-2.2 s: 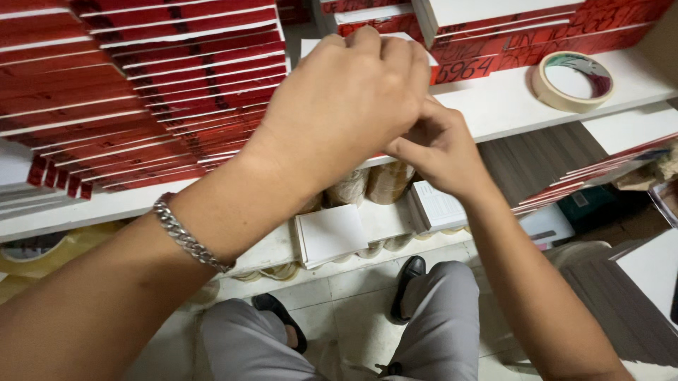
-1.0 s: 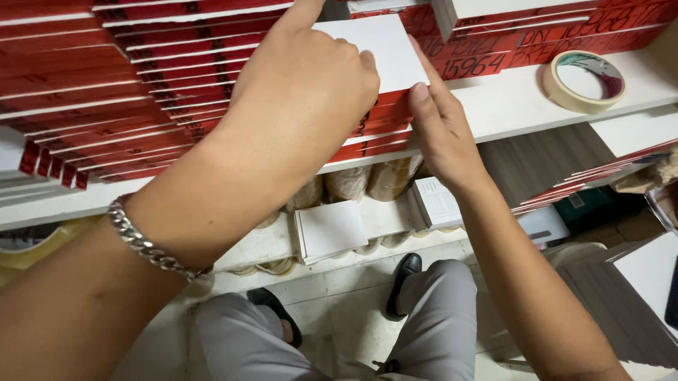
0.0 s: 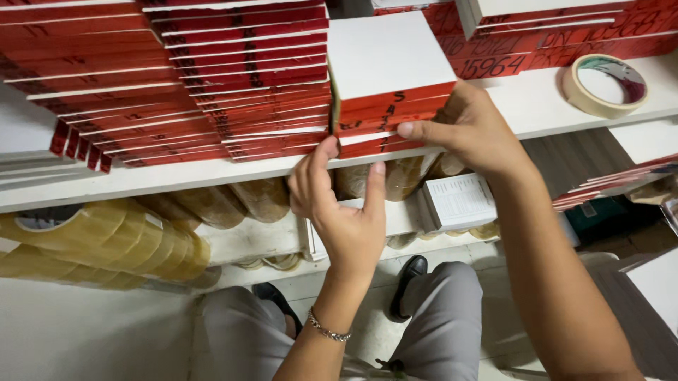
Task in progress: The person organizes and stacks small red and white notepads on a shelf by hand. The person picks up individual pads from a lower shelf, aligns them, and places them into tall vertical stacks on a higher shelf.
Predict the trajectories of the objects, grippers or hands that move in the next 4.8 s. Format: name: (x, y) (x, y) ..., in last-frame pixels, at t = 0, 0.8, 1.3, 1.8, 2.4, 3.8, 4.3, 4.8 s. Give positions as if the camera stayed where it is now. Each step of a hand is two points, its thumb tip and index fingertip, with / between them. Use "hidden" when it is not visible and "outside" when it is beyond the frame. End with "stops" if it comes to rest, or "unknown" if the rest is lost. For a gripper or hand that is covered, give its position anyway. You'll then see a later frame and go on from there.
stack of red-spined white notepads: (388, 74) (393, 79) (394, 87) (391, 85) (391, 79) stops
small pile of white notepads: (318, 239) (318, 239) (318, 239) (318, 239) (318, 239) (341, 226) (339, 232) (334, 240)
small white notepad with red spine: hidden hidden hidden hidden hidden (341, 223) (338, 230) (334, 238)
left hand: (374, 169)/(335, 148) (361, 157)/(342, 151) (364, 171)/(342, 164) (350, 146)/(336, 138) (352, 137)/(334, 129) (341, 255)/(314, 235) (330, 256)/(330, 254) (330, 256)/(332, 253)
right hand: (402, 138)/(398, 109) (404, 142)/(404, 123) (409, 150)/(404, 126) (437, 118)/(415, 90) (434, 112)/(422, 78) (379, 222)/(382, 211) (371, 238)/(374, 233) (480, 195)/(449, 193)

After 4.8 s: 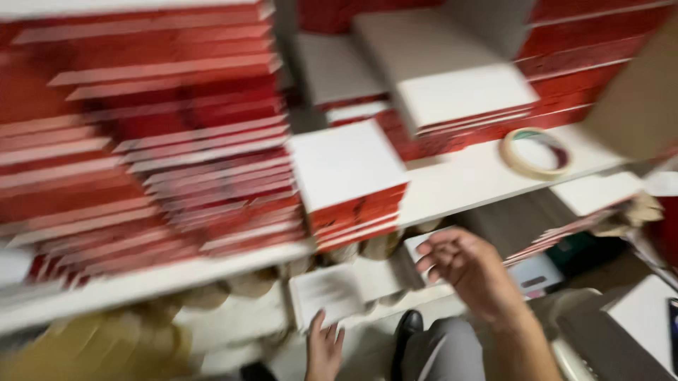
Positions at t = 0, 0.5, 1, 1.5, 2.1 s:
roll of masking tape: (535, 153) (535, 153) (535, 153) (600, 134) (584, 146)
small pile of white notepads: (326, 297) (321, 300) (298, 311) (282, 314) (287, 315)
small white notepad with red spine: (326, 294) (323, 298) (300, 310) (283, 311) (287, 313)
left hand: (324, 315)/(325, 311) (312, 311)/(306, 315) (291, 310)/(281, 317) (271, 302)/(267, 315) (298, 325)/(260, 305)
right hand: (460, 250)/(431, 248) (414, 298)/(404, 296) (548, 186)/(571, 161) (584, 153)/(600, 141) (477, 216)/(477, 221)

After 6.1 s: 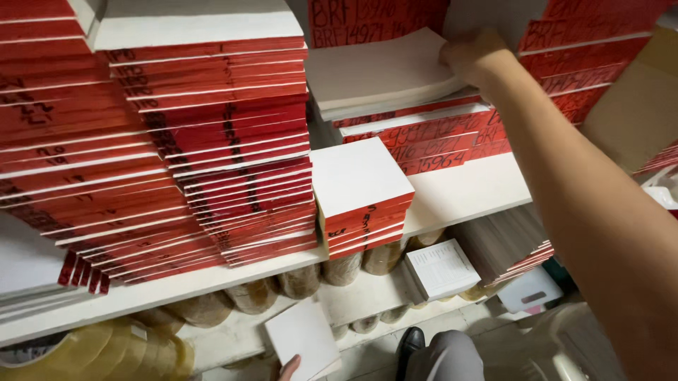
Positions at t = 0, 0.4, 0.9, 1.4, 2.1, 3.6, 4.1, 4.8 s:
bunch of large white pads: (383, 72) (399, 92) stops
small pile of white notepads: (303, 341) (311, 337) (310, 344) (306, 340) (302, 337) (306, 337) (323, 337) (314, 332)
small white notepad with red spine: (302, 338) (310, 333) (312, 347) (304, 338) (376, 348) (436, 240) stops
small white notepad with red spine: hidden hidden hidden hidden (302, 334) (305, 333) (324, 331) (356, 326)
left hand: (308, 357)/(299, 352) (305, 356)/(286, 357) (310, 359)/(289, 352) (298, 335)/(286, 354) (302, 370)/(289, 354) (302, 358)/(292, 353) (321, 352)/(309, 348) (314, 344)/(316, 347)
right hand: (450, 69)/(450, 69) (511, 252)/(486, 259) (325, 356)/(333, 347) (323, 348)/(334, 340) (417, 349)/(405, 340) (518, 268)/(493, 255) (340, 350)/(346, 344) (377, 340)/(385, 336)

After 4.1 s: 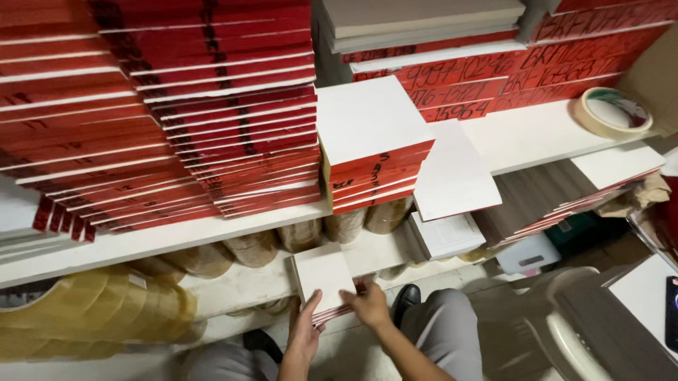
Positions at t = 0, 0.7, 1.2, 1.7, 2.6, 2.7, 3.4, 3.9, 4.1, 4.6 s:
small white notepad with red spine: (324, 277) (356, 273) (546, 302) (471, 165) (456, 169) stops
left hand: (321, 295)/(309, 292) (314, 288)/(316, 291) (316, 291)/(314, 290) (318, 292)/(318, 293) (318, 293)/(317, 296) (318, 295)/(318, 298) (315, 294)/(308, 287) (315, 296)/(309, 296) (313, 296)/(308, 292) (308, 288)/(311, 296)
right hand: (339, 295)/(346, 290) (376, 287)/(384, 284) (587, 321)/(574, 312) (513, 197)/(504, 200) (500, 206)/(509, 178) (516, 212)/(506, 189) (427, 262)/(417, 251) (343, 309)/(353, 302) (340, 300)/(349, 300) (343, 293)/(352, 292)

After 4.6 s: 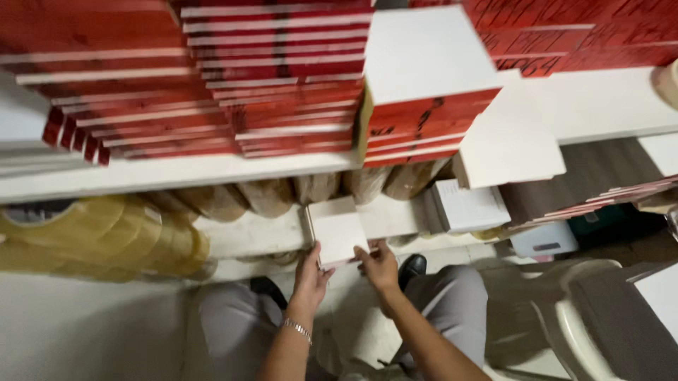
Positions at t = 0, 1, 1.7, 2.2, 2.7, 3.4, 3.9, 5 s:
small white notepad with red spine: (339, 234) (373, 253) (507, 151) (506, 135) (507, 123) (538, 97) (527, 88) (532, 93)
small white notepad with red spine: hidden (330, 221) (338, 224) (340, 225) (362, 217) (362, 217) (362, 217) (337, 220)
left hand: (321, 243)/(322, 250) (323, 255)/(306, 258) (336, 262)/(313, 258) (339, 264)/(308, 255) (394, 254)/(362, 224) (559, 167)/(577, 160) (517, 144)/(531, 128) (354, 272)/(340, 236)
right hand: (355, 251)/(364, 252) (403, 265)/(401, 259) (550, 171)/(548, 158) (546, 191)/(567, 169) (538, 168)/(547, 146) (559, 81)/(558, 47) (542, 94)/(536, 86) (628, 130)/(632, 128)

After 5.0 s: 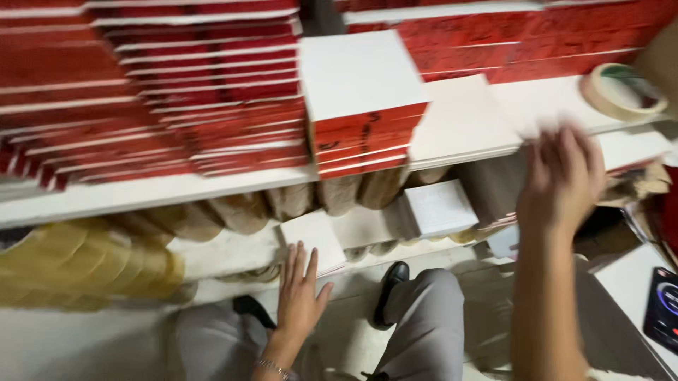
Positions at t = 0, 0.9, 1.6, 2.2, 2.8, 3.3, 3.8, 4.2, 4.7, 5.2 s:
small white notepad with red spine: (314, 239) (347, 254) (518, 151) (474, 121) (470, 118) (470, 118) (470, 118) (470, 121) (530, 137) (491, 139)
left hand: (333, 290)/(316, 255) (346, 293)/(351, 261) (497, 235)/(507, 212) (449, 153)/(434, 173) (437, 147)/(428, 171) (336, 276)/(330, 251) (328, 301)/(312, 263) (443, 247)/(448, 204) (486, 241)/(513, 199) (487, 187)/(503, 179)
right hand: (565, 141)/(569, 140) (365, 271)/(374, 265) (529, 183)/(559, 194) (508, 161)/(522, 140) (513, 164)/(533, 142) (397, 239)/(394, 235) (395, 242)/(391, 240) (499, 138)/(528, 120) (582, 126)/(586, 106) (519, 72)/(522, 67)

